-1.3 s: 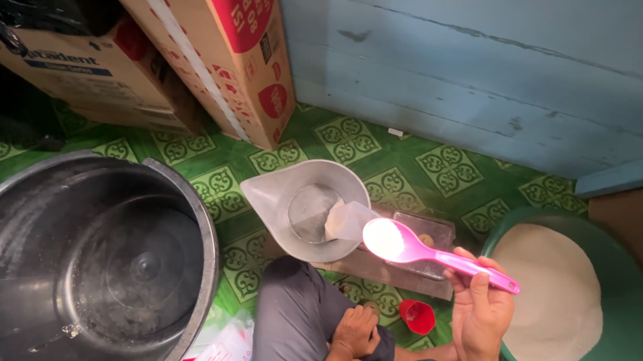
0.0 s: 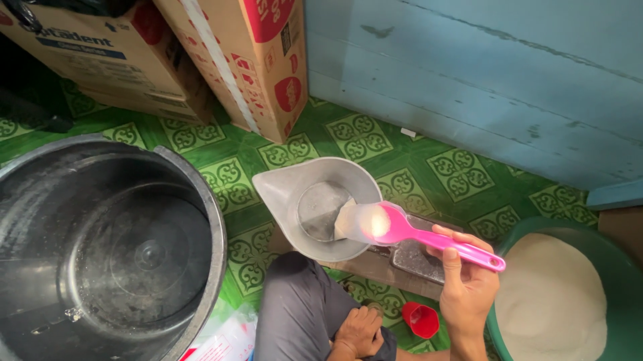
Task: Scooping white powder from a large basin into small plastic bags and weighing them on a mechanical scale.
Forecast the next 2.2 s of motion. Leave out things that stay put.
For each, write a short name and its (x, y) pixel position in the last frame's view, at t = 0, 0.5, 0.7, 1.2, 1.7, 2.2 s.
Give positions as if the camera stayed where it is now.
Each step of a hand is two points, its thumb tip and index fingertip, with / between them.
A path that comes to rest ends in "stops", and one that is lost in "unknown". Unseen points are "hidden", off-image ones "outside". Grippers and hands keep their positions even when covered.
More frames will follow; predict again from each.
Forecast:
pink plastic spoon: (430, 239) (417, 241) (398, 249) (455, 248) (590, 341) outside
left hand: (380, 332)/(380, 321) (380, 332)/(379, 322) (381, 331)/(379, 322) (379, 329)/(379, 318) (382, 333)/(375, 334) (478, 351)/outside
right hand: (447, 251)/(456, 237) (420, 253)/(429, 237) (406, 260)/(412, 243) (470, 267)/(492, 253) outside outside

